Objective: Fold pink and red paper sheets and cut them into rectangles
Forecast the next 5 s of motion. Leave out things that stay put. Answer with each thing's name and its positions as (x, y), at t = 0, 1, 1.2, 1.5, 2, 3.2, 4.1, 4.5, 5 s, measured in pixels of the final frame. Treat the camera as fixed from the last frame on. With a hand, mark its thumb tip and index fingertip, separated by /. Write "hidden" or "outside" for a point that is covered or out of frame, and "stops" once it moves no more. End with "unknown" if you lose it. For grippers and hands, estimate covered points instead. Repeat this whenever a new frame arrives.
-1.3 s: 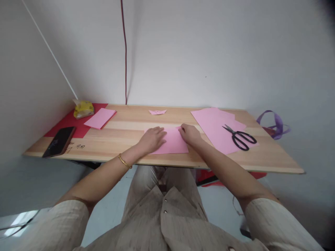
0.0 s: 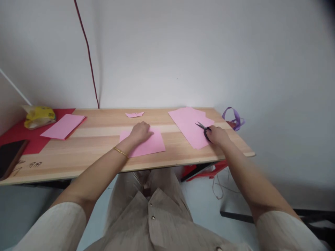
black-handled scissors: (208, 130) (183, 148) (183, 148) (183, 148) (183, 148) (175, 151) (169, 152) (165, 153) (163, 156)
left hand: (152, 132)/(149, 132) (154, 130)/(151, 128) (156, 132)/(153, 127) (158, 134)/(155, 127) (158, 134)/(155, 127) (161, 141)/(157, 127) stops
right hand: (208, 130)/(210, 129) (185, 151)/(176, 146) (185, 151)/(176, 146) (186, 151)/(177, 145) (185, 152)/(175, 146) (180, 158)/(170, 148) (175, 159)/(167, 151) (172, 160)/(164, 152) (168, 162)/(161, 154)

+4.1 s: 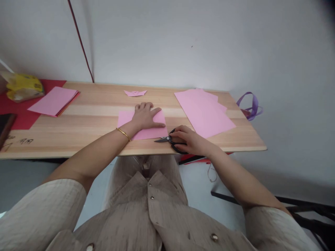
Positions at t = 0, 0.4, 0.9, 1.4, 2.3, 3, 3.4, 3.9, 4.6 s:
black-handled scissors: (172, 140) (168, 141) (167, 144) (163, 145) (157, 145) (151, 144) (146, 145) (140, 146) (131, 146)
left hand: (164, 125)/(160, 110) (164, 125)/(160, 110) (164, 126)/(160, 110) (164, 126)/(160, 110) (146, 126)/(151, 123) (142, 129)/(148, 126) stops
right hand: (177, 147)/(170, 137) (174, 148)/(167, 139) (170, 150)/(163, 141) (166, 150)/(158, 141) (161, 151)/(154, 143) (156, 151)/(149, 143) (152, 151)/(145, 143) (144, 152)/(138, 144) (136, 153)/(131, 148)

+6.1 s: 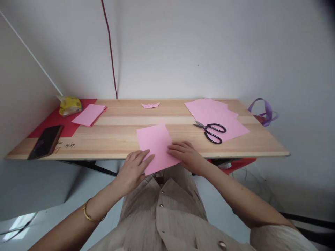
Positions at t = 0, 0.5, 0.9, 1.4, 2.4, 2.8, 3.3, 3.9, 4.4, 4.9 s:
pink paper sheet: (157, 147) (162, 161) (163, 172) (167, 179) (162, 188) (164, 189) (165, 195) (165, 195) (165, 196) (163, 181)
left hand: (145, 171)/(155, 155) (138, 167)/(143, 169) (153, 164)/(156, 165) (140, 165)/(160, 168) (151, 179)/(149, 173) (152, 180)/(151, 174) (154, 183)/(154, 178) (155, 183)/(152, 167) (155, 184)/(155, 178) (154, 167)/(155, 165)
right hand: (177, 160)/(166, 153) (187, 166)/(178, 167) (186, 173)/(182, 172) (186, 172)/(189, 176) (182, 177)/(179, 164) (182, 173)/(180, 175) (183, 179)/(175, 175) (181, 180)/(176, 180) (174, 180)/(168, 179) (172, 166)/(170, 170)

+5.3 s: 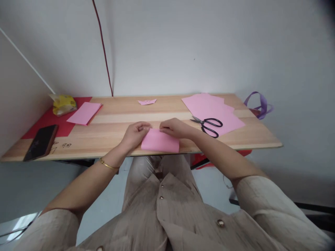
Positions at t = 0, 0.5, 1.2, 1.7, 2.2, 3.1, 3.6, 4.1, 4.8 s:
pink paper sheet: (160, 141) (158, 134) (160, 135) (159, 136) (159, 135) stops
left hand: (150, 129)/(150, 126) (172, 147)/(170, 139) (172, 169)/(175, 145) (171, 172)/(174, 144) (165, 167)/(165, 142) (159, 161)/(162, 146) (149, 158)/(149, 146) (146, 157)/(147, 147) (148, 147)/(145, 145)
right hand: (161, 131)/(163, 134) (160, 126)/(162, 129) (160, 126)/(162, 129) (160, 126)/(159, 126) (163, 133)/(160, 127) (179, 145)/(178, 135) (166, 155)/(163, 145) (151, 160)/(152, 144) (169, 158)/(169, 145)

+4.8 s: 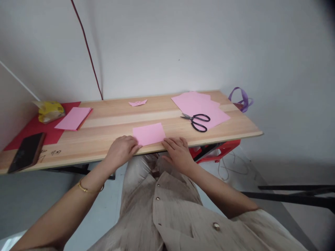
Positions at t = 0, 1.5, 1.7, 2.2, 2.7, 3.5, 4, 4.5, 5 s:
black-handled scissors: (196, 121) (196, 121) (196, 121) (196, 118) (198, 120) (177, 132) (176, 134) (173, 137) (171, 139)
left hand: (141, 146)/(138, 145) (139, 142)/(140, 141) (138, 142)/(140, 140) (142, 139)/(139, 138) (142, 137)/(139, 137) (145, 136)/(138, 136) (153, 134)/(160, 132) (154, 137)/(159, 133) (154, 137)/(160, 133)
right hand: (163, 155)/(162, 143) (165, 154)/(161, 143) (179, 137)/(177, 130) (192, 121)/(196, 121) (195, 122)/(196, 119) (179, 138)/(173, 136) (177, 139)/(172, 138) (174, 144)/(169, 142) (169, 146)/(169, 149)

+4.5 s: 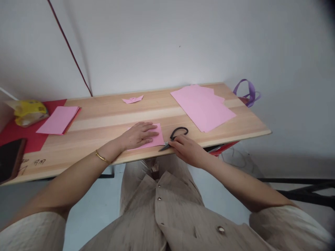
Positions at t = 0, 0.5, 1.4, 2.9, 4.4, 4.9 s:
pink paper sheet: (146, 137) (146, 138) (144, 138) (147, 137) (55, 121) hidden
black-handled scissors: (174, 140) (171, 143) (156, 146) (192, 116) stops
left hand: (152, 141)/(157, 134) (152, 141)/(158, 135) (152, 140)/(158, 135) (153, 150)/(158, 133) (64, 119)/(47, 118) unknown
right hand: (175, 147)/(169, 145) (169, 150)/(169, 154) (156, 154)/(155, 158) (189, 121)/(188, 124) (151, 129)/(146, 125) (151, 129)/(146, 126)

